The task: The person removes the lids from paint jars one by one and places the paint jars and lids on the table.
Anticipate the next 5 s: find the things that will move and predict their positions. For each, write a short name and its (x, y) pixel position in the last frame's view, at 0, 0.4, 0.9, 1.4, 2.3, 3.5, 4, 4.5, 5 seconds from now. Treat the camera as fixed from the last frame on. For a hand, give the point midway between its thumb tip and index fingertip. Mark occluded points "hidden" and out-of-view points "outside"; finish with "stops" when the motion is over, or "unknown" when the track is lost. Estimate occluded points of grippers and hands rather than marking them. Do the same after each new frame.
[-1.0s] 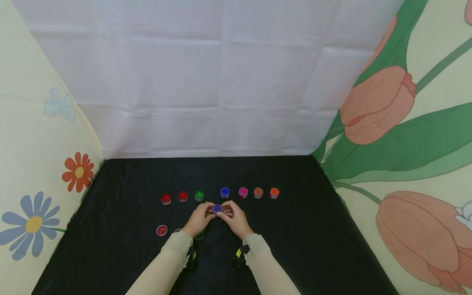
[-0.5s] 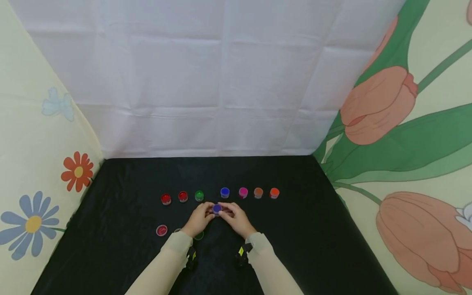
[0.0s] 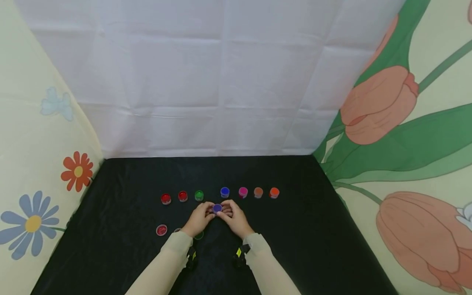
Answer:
purple paint jar: (217, 211) (216, 211) (217, 211) (217, 211) (216, 211) (216, 211) (216, 210) (214, 201) (216, 198)
purple jar lid: (217, 207) (216, 208) (217, 208) (217, 208) (216, 207) (224, 205) (225, 216) (218, 233) (215, 233)
left hand: (225, 212) (225, 212) (225, 212) (225, 212) (225, 211) (227, 213) (227, 211) (224, 202) (221, 197)
right hand: (228, 209) (229, 208) (227, 208) (228, 208) (228, 207) (234, 206) (232, 217) (221, 235) (220, 236)

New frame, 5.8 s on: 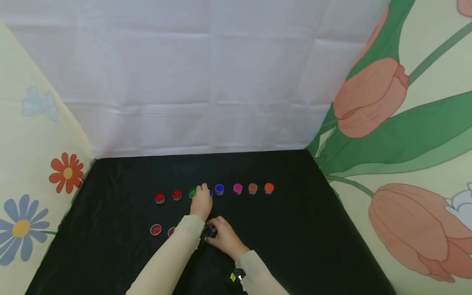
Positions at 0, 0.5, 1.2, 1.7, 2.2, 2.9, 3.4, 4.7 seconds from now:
blue paint jar: (219, 191) (219, 191) (219, 191) (221, 195) (222, 204) stops
blue jar lid: (219, 188) (219, 188) (219, 188) (221, 192) (222, 200) stops
left hand: (218, 191) (227, 201) (227, 199) (227, 200) (228, 203) (230, 206) stops
right hand: (215, 233) (235, 213) (236, 192) (236, 196) (236, 205) stops

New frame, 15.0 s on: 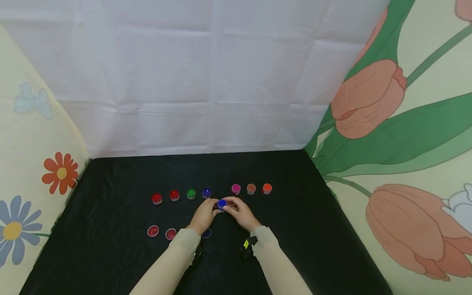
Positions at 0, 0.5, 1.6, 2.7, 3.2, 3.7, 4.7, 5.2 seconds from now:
blue paint jar: (221, 207) (222, 208) (224, 199) (224, 192) stops
blue jar lid: (222, 203) (224, 201) (231, 215) (223, 227) stops
left hand: (230, 207) (230, 207) (233, 199) (232, 192) (231, 190) (240, 198) stops
right hand: (233, 204) (235, 201) (238, 215) (229, 229) (234, 227) (251, 209) (251, 193) (251, 200)

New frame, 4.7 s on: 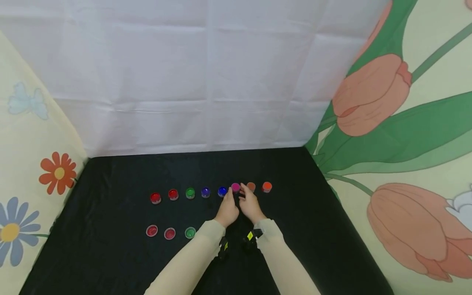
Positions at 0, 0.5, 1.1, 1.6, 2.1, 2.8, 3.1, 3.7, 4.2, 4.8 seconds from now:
pink paint jar: (236, 188) (237, 197) (236, 203) stops
right hand: (251, 192) (250, 199) (248, 205) stops

